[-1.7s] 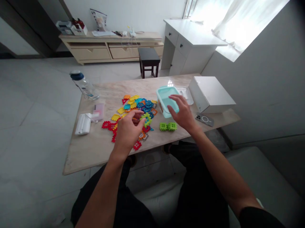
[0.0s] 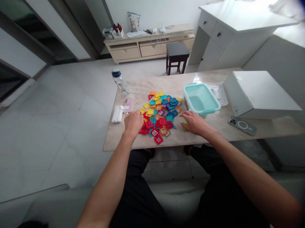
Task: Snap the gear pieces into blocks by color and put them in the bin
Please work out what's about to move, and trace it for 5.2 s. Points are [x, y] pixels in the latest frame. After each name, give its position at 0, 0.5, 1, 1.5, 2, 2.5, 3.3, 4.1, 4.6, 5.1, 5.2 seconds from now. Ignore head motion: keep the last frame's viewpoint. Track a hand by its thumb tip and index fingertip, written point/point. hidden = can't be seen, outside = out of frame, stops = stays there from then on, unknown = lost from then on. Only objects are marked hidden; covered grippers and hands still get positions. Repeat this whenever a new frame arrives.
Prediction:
green gear piece stack: [196, 127] [196, 127] [196, 127] [196, 127] [196, 127] [196, 127] [195, 126] [205, 94] [207, 110] [204, 109] [200, 107]
right hand: [182, 123]/[179, 118] [185, 124]/[183, 120] [184, 124]/[182, 121] [181, 125]/[180, 122] [188, 119]/[186, 116] [199, 133]/[196, 122] [196, 130]/[194, 127] [204, 100]/[204, 95] [208, 115]/[207, 112] [207, 114]/[203, 109] [203, 112]/[199, 107]

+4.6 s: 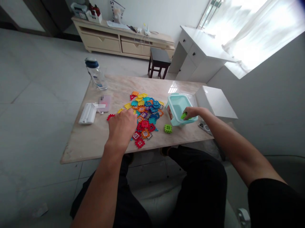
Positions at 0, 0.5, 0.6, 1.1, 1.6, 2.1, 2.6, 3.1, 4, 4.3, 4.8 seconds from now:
green gear piece stack: [184, 116] [182, 114] [178, 113] [172, 112] [171, 111] [169, 108] [169, 108] [176, 109] stops
left hand: [135, 115]/[132, 117] [151, 121]/[145, 123] [155, 124]/[149, 126] [165, 129]/[159, 130] [163, 128]/[156, 128] [162, 129]/[156, 127] [163, 131]/[157, 128] [164, 129]/[158, 128] [156, 131]/[150, 130] [155, 130]/[152, 128] [170, 135]/[174, 118]
right hand: [185, 120]/[184, 118] [184, 119]/[181, 114] [181, 117]/[178, 113] [173, 115]/[170, 112] [176, 117]/[176, 112] [172, 112]/[173, 111] [172, 113]/[172, 109] [180, 111]/[178, 108] [167, 130]/[165, 130] [164, 131]/[165, 129] [167, 128]/[162, 127]

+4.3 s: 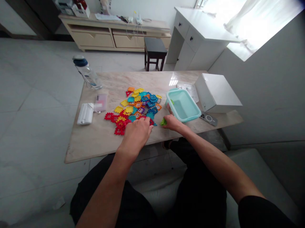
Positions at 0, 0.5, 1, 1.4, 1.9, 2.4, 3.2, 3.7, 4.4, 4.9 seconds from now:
green gear piece stack: [163, 122] [162, 121] [169, 124] [169, 121] [171, 120] [172, 121] [172, 121] [171, 119] [166, 114] [162, 114]
left hand: [151, 126]/[148, 124] [166, 129]/[167, 112] [171, 130]/[175, 113] [171, 128]/[172, 113] [173, 129]/[174, 111] [172, 127]/[173, 113] [172, 127]/[175, 113] [171, 126]/[171, 111] [168, 119]/[165, 106] [167, 118]/[160, 106]
right hand: [163, 125]/[164, 123] [160, 123]/[156, 121] [169, 116]/[160, 119] [167, 121]/[159, 123] [167, 125]/[162, 124] [171, 120]/[162, 121] [169, 120]/[161, 117] [171, 122]/[160, 118] [162, 124]/[159, 110] [158, 117]/[161, 119]

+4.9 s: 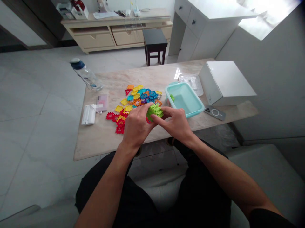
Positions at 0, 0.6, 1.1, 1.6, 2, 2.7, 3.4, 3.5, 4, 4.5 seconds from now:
green gear piece stack: [154, 113] [154, 110] [150, 108] [151, 104] [148, 104] [148, 105] [156, 110] [156, 112] [152, 122] [154, 119]
left hand: [161, 116]/[154, 104] [156, 111]/[151, 107] [150, 105]/[144, 105] [145, 102]/[140, 106] [146, 102]/[142, 109] [157, 108]/[149, 102] [159, 118]/[154, 106] [158, 119]/[153, 105] [160, 125]/[158, 114] [160, 128]/[161, 111]
right hand: [150, 116]/[155, 117] [155, 110]/[153, 115] [155, 111]/[151, 112] [157, 105]/[152, 107] [152, 107]/[149, 107] [152, 109]/[149, 106] [152, 109]/[149, 107] [152, 112]/[148, 110] [147, 127]/[145, 125] [148, 127]/[146, 124]

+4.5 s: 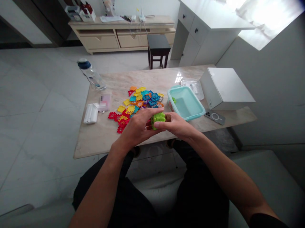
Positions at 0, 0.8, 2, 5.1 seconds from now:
green gear piece stack: [158, 120] [157, 120] [157, 118] [174, 100]
left hand: [164, 129]/[165, 112] [164, 128]/[162, 111] [161, 124]/[162, 110] [154, 116]/[152, 115]
right hand: [152, 127]/[150, 124] [159, 113]/[149, 118] [153, 125]/[149, 122] [180, 94]/[180, 99]

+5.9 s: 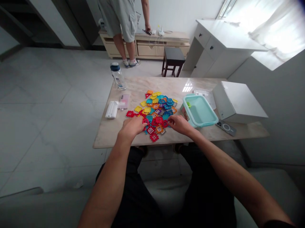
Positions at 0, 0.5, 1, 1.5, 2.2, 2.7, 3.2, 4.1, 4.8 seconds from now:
red gear piece: [159, 120] [159, 121] [160, 119] [159, 114] [166, 123] [162, 115] [173, 117] [182, 109] [183, 112]
red gear piece: hidden hidden hidden hidden [148, 110] [156, 113] [167, 117] [173, 111] [172, 112]
left hand: [146, 123]/[142, 123] [144, 122]/[141, 122] [151, 123]/[148, 121] [155, 115]/[153, 115] [148, 111]/[147, 112] [157, 111]/[159, 112] [172, 116]/[171, 116] [175, 110]/[172, 108] [172, 111]/[170, 109]
right hand: [168, 123]/[168, 124] [158, 124]/[161, 120] [163, 118]/[163, 120] [160, 114]/[159, 115] [164, 127]/[169, 124] [160, 120]/[158, 108] [165, 122]/[163, 109] [192, 99]/[177, 99] [190, 99]/[178, 106]

